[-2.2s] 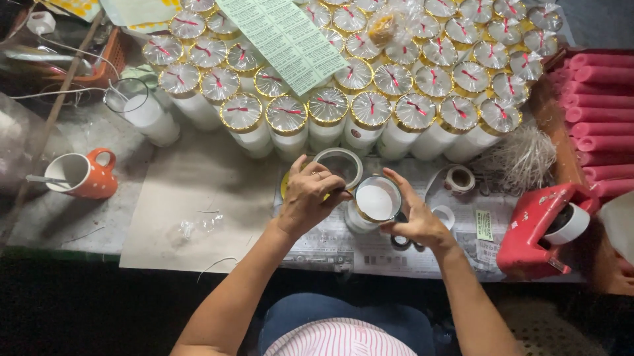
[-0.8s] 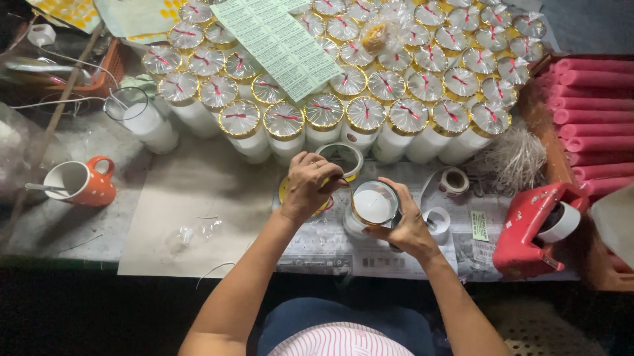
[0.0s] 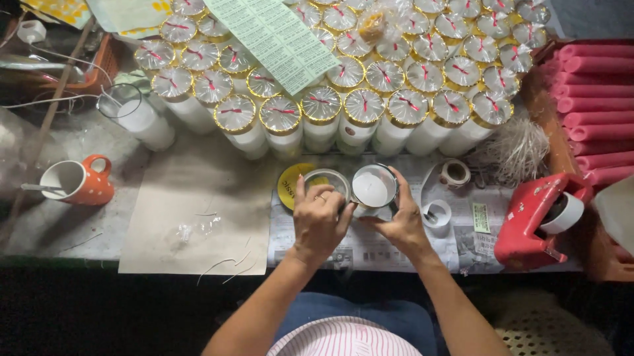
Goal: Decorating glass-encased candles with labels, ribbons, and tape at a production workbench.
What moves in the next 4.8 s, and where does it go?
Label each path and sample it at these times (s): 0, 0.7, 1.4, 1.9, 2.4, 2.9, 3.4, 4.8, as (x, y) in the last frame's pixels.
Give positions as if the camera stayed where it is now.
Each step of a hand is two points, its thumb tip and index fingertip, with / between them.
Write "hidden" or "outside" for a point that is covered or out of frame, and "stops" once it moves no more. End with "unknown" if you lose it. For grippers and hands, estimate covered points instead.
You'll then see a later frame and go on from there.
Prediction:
roll of gold tape: (325, 187) (321, 149) (337, 159) (321, 183) (330, 158) (327, 165) (326, 166) (258, 198)
black-handled scissors: (399, 226) (399, 226) (399, 226) (398, 223) (397, 221) (397, 220) (425, 170) (390, 214)
left hand: (355, 205)/(343, 207) (332, 173)/(324, 169) (345, 181)/(340, 176) (349, 207)/(339, 206) (345, 177)/(337, 175) (345, 182)/(337, 182) (334, 190)/(336, 185) (345, 226)/(336, 178)
right hand: (359, 220)/(393, 167) (359, 225)/(383, 174) (358, 233)/(399, 185) (356, 220)/(387, 161) (359, 217)/(385, 165) (398, 234)/(406, 217) (450, 205)/(442, 155) (392, 214)/(395, 206)

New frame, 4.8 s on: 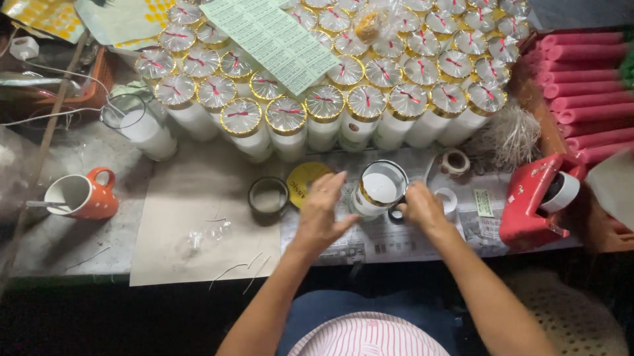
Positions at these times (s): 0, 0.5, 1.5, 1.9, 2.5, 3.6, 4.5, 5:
left hand: (359, 218)/(347, 173) (402, 203)/(348, 159) (366, 224)/(336, 188) (380, 239)/(383, 226) (403, 220)/(400, 222) (367, 196)/(363, 194) (366, 179)/(362, 176) (361, 189)/(367, 191)
right hand: (400, 206)/(402, 197) (556, 214)/(552, 217) (507, 245)/(512, 245) (459, 239)/(455, 245) (440, 199)/(429, 199) (403, 204)/(407, 203) (404, 190)/(409, 183) (400, 203)/(401, 197)

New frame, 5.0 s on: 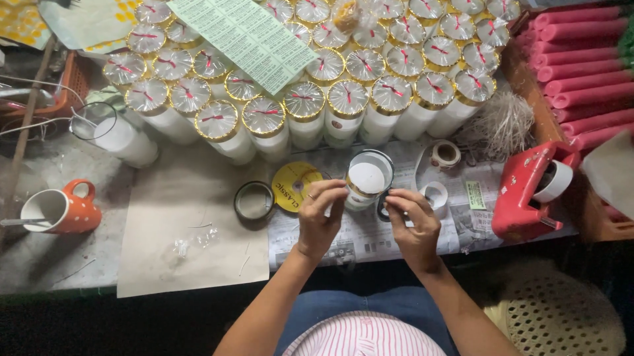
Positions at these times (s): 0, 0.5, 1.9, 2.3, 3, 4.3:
left hand: (344, 191)/(349, 192) (363, 188)/(360, 196) (341, 192)/(334, 180) (353, 209)/(333, 153) (333, 203)/(333, 196) (341, 219)/(338, 213)
right hand: (385, 203)/(386, 197) (373, 192)/(377, 198) (534, 249)/(534, 249) (481, 243)/(479, 242) (388, 216)/(387, 225) (374, 210)/(373, 208)

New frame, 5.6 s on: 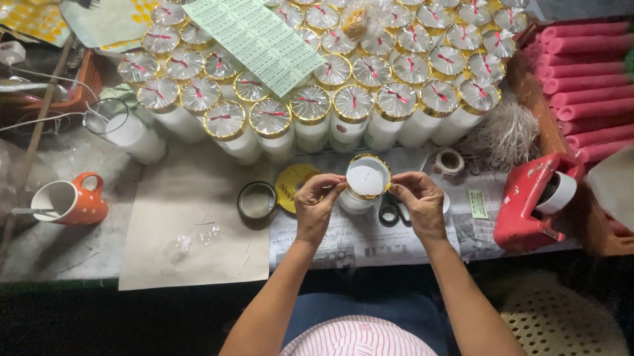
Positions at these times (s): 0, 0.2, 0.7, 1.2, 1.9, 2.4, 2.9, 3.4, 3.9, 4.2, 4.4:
left hand: (349, 183)/(343, 182) (341, 179)/(339, 179) (364, 195)/(368, 196) (365, 197)/(354, 195) (389, 199)/(365, 180) (334, 194)/(326, 185) (361, 221)/(340, 157) (322, 205)/(329, 190) (365, 217)/(361, 218) (371, 217)/(367, 219) (370, 217)/(365, 218)
right hand: (390, 185)/(395, 177) (392, 181)/(394, 178) (375, 196)/(371, 192) (380, 190)/(384, 188) (548, 212)/(548, 218) (541, 257)/(539, 255) (466, 252)/(463, 252) (385, 217)/(386, 228) (400, 203)/(393, 206) (427, 217)/(393, 205) (405, 217)/(379, 211)

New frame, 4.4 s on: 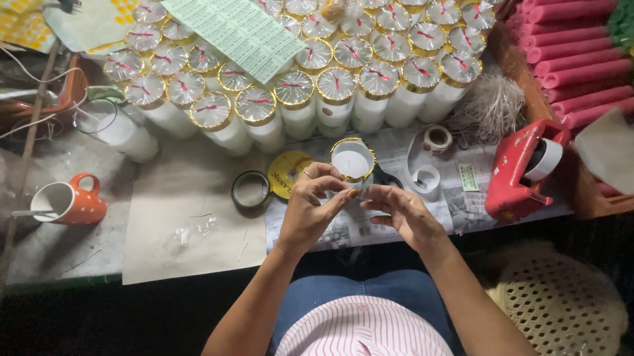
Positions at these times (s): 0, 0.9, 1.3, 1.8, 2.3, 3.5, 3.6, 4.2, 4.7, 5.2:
clear plastic wrap sheet: hidden hidden hidden hidden hidden (611, 150) (613, 148) (633, 145) outside outside
left hand: (356, 192)/(351, 194) (339, 175)/(336, 172) (336, 169)/(331, 168) (342, 179)/(346, 174) (347, 179)/(348, 172) (334, 212)/(319, 183) (336, 212)/(327, 187) (318, 214)/(315, 199) (316, 208)/(315, 197) (339, 224)/(341, 213)
right hand: (392, 193)/(369, 190) (376, 174)/(377, 174) (376, 170)/(380, 166) (358, 181)/(353, 175) (368, 143)/(368, 138) (600, 162)/(593, 165) (606, 159)/(604, 162) outside outside outside

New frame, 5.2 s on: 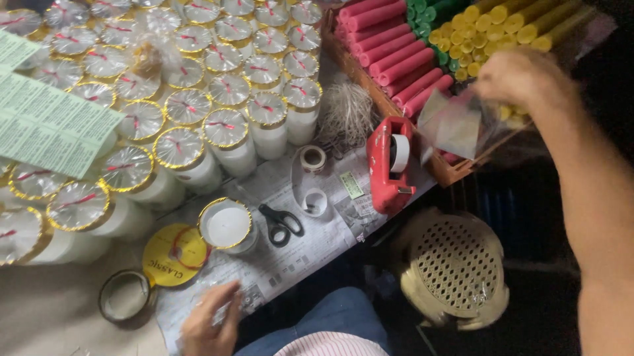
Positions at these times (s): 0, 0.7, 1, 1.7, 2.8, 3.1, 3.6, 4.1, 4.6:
clear plastic wrap sheet: (471, 124) (354, 247) (268, 312) (257, 305) (222, 297) (241, 300) (258, 303) (239, 307) (97, 328)
left hand: (239, 298)/(238, 285) (276, 251)/(277, 259) (265, 312)/(256, 325) outside (225, 327)/(212, 341) (230, 329)/(220, 325) (263, 355)/outside (198, 307)/(190, 314) outside/(64, 353)
right hand: (471, 88)/(493, 102) (385, 219)/(394, 229) (261, 342)/(267, 323) (265, 301)/(258, 276) (248, 308)/(233, 266) (244, 267)/(254, 271) (265, 261)/(266, 254) (278, 296)/(279, 283) (234, 281)/(221, 281)

